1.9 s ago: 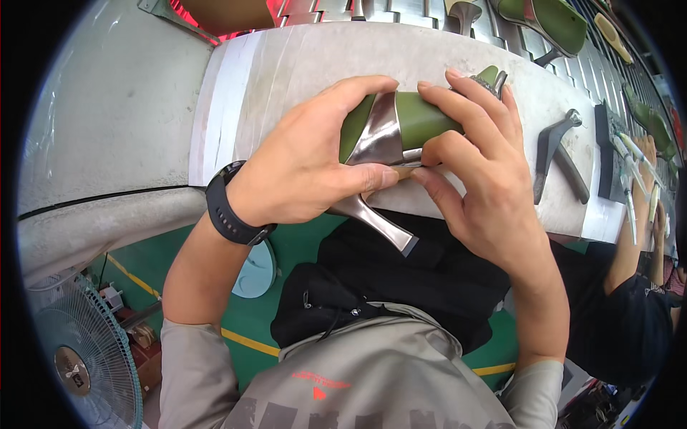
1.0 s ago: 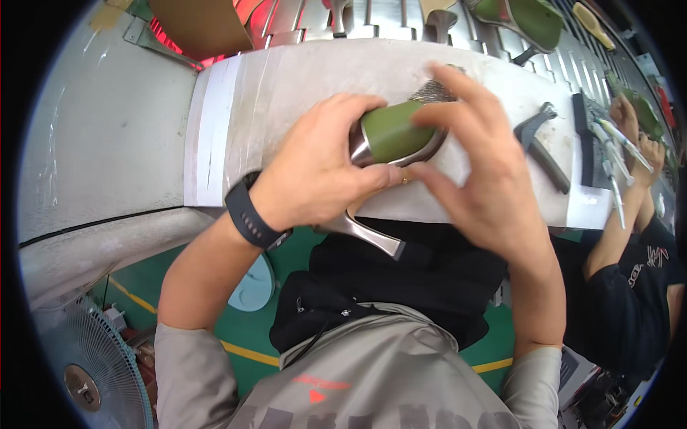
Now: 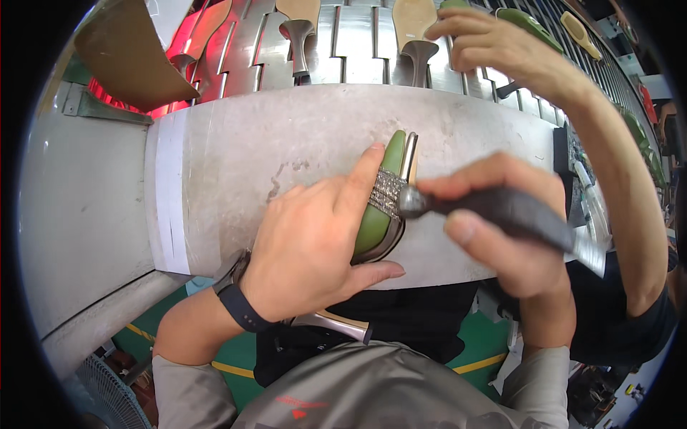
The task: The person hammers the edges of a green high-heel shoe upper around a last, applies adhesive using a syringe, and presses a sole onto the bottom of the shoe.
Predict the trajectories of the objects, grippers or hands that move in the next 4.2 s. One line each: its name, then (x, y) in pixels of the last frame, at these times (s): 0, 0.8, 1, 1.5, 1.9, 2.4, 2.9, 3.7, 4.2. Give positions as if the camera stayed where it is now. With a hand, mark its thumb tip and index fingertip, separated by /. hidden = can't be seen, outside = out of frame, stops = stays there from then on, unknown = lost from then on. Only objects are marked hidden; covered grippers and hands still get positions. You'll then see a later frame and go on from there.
green high-heel shoe on last with silver straps: (360, 225) (356, 218) (360, 224) (349, 234) (339, 231) (336, 232) (348, 226) (337, 271) (311, 312)
dark cobbler's hammer: (505, 212) (481, 208) (462, 279) (379, 332) (392, 328) (366, 343) (499, 250) (549, 292) (533, 427)
left hand: (384, 267)/(383, 139) (373, 263)/(363, 142) (373, 261)/(367, 143) (353, 256)/(363, 135) (349, 237)/(351, 184) (354, 238)/(352, 182) (380, 238)/(356, 160) (408, 299)/(444, 171) (401, 340)/(440, 325)
right hand: (446, 224)/(446, 191) (427, 225)/(434, 187) (414, 269)/(420, 231) (352, 298)/(358, 279) (368, 294)/(374, 275) (339, 319)/(335, 297) (465, 231)/(462, 195) (536, 278)/(524, 224) outside/(490, 365)

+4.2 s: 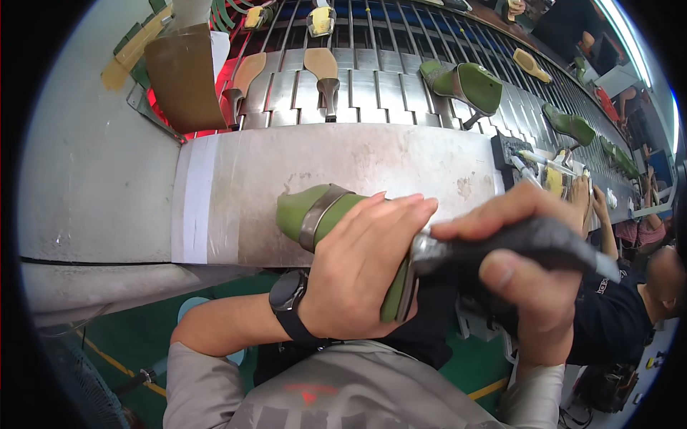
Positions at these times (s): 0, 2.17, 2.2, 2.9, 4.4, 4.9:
green high-heel shoe on last with silver straps: (343, 236) (316, 224) (317, 225) (319, 228) (311, 226) (438, 63)
dark cobbler's hammer: (521, 245) (379, 155) (377, 153) (358, 145) (419, 181) (419, 181)
left hand: (407, 276)/(431, 205) (359, 268)/(355, 254) (361, 270)/(356, 256) (365, 277)/(359, 261) (166, 200)/(245, 166) (342, 251)/(341, 236)
right hand: (493, 262)/(470, 226) (353, 173)/(357, 179) (351, 171)/(356, 177) (327, 159)/(340, 168) (427, 217)/(362, 216) (447, 60)/(451, 59)

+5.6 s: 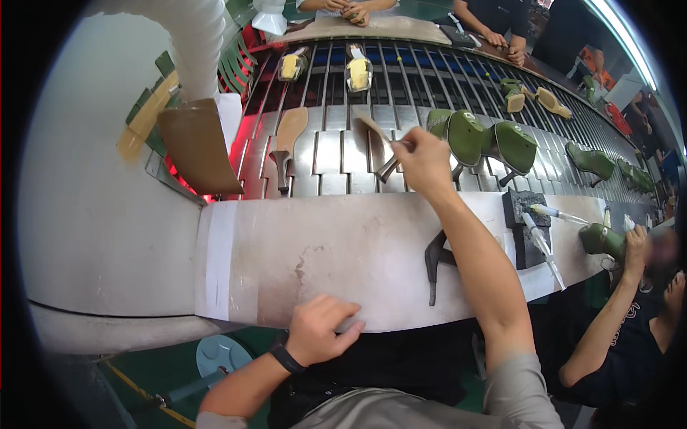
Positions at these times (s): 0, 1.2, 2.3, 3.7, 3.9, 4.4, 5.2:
green last with silver strap upper: (357, 70) (336, 85) (303, 297) (294, 290) (328, 303) (299, 310) (303, 308)
tan sole with silver heel: (386, 145) (396, 156) (374, 239) (411, 356) (387, 376) (316, 370) (319, 368)
left hand: (359, 320)/(356, 307) (334, 112)/(311, 88) (323, 356)/(330, 353) (265, 281)/(281, 216) (317, 312)/(324, 237) (284, 402)/(316, 282) (291, 384)/(318, 284)
right hand: (395, 142)/(405, 142) (403, 179)/(408, 171) (361, 255)/(373, 246) (403, 378)/(378, 363) (374, 396)/(349, 378) (321, 371)/(301, 371) (320, 375)/(305, 362)

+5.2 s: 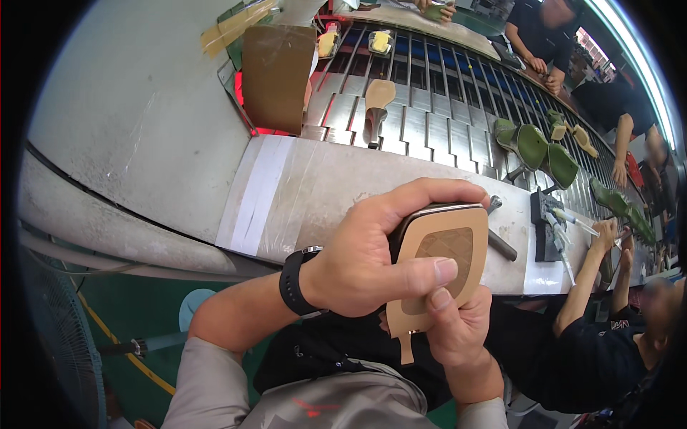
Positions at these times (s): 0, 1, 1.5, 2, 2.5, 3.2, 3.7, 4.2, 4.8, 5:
green last with silver strap upper: (419, 223) (425, 218) (371, 245) (358, 244) (387, 223) (390, 220) (389, 221) (381, 226) (376, 241) (373, 232)
tan sole with silver heel: (435, 277) (464, 242) (399, 297) (340, 296) (401, 268) (402, 265) (405, 265) (405, 258) (400, 245) (395, 238)
left hand: (446, 267)/(468, 186) (452, 210)/(471, 142) (371, 276)/(406, 235) (319, 247)/(304, 233) (352, 267)/(359, 241) (361, 257)/(375, 244) (368, 253)/(369, 240) (443, 199)/(444, 164) (414, 204)/(422, 189) (388, 154)/(415, 185)
right hand: (429, 289)/(400, 284) (480, 221)/(444, 221) (408, 308)/(406, 316) (343, 301)/(370, 309) (392, 271)/(401, 263) (389, 268)/(400, 260) (403, 268)/(412, 257) (467, 236)/(467, 226) (418, 245)/(421, 209) (417, 249)/(414, 212)

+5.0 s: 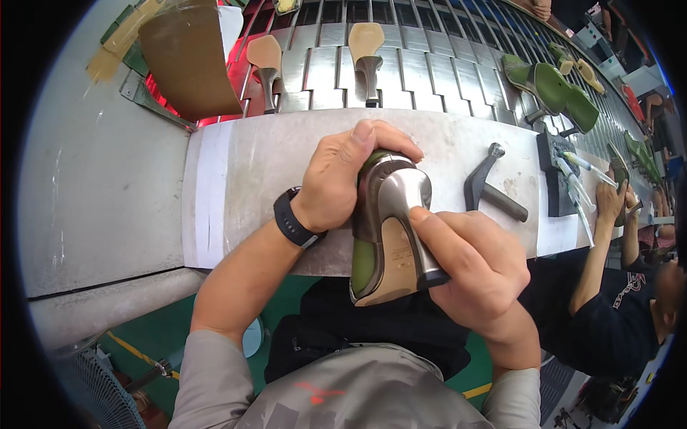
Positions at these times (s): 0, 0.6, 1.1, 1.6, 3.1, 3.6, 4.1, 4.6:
green last with silver strap upper: (368, 231) (358, 228) (365, 213) (372, 215) (380, 213) (358, 199) (358, 201) (377, 196)
tan sole with silver heel: (398, 241) (383, 236) (403, 217) (407, 217) (417, 211) (362, 231) (352, 241) (371, 236)
left hand: (369, 123)/(413, 155) (363, 125)/(407, 157) (404, 106)/(413, 115) (415, 105)/(419, 120) (411, 133)/(404, 113) (355, 252)/(341, 197) (359, 254)/(348, 206) (371, 254)/(375, 192)
right hand: (428, 246)/(420, 207) (405, 227)/(398, 194) (406, 167)/(423, 147) (412, 143)/(431, 150) (385, 170)/(394, 144) (369, 232)/(371, 184) (365, 231)/(367, 189) (380, 231)/(388, 173)

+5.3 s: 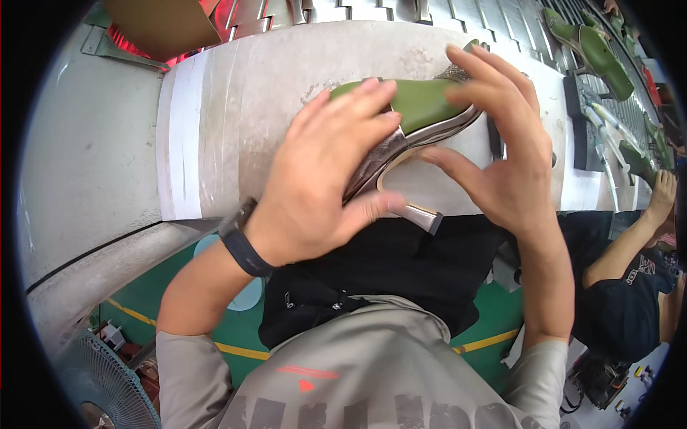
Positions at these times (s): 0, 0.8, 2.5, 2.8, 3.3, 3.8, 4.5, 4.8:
dark cobbler's hammer: (496, 137) (508, 116) (557, 209) (532, 190) (526, 134) (509, 109) (563, 192) (579, 135)
green last with silver strap upper: (408, 110) (412, 107) (433, 124) (431, 115) (416, 114) (403, 111) (400, 142) (391, 156)
tan sole with silver heel: (399, 159) (414, 152) (451, 176) (454, 173) (428, 162) (406, 146) (407, 175) (400, 188)
left hand: (397, 198)/(399, 106) (422, 137)/(413, 83) (443, 165)/(458, 61) (440, 163)/(460, 62) (433, 155)/(442, 56) (424, 146)/(415, 50) (422, 183)/(435, 72) (404, 195)/(430, 83)
right hand: (436, 146)/(451, 97) (516, 121)/(518, 90) (502, 189)/(508, 149) (480, 164)/(484, 142) (481, 131)/(479, 108) (510, 119)/(521, 114) (535, 156)/(545, 123) (547, 102)/(522, 87)

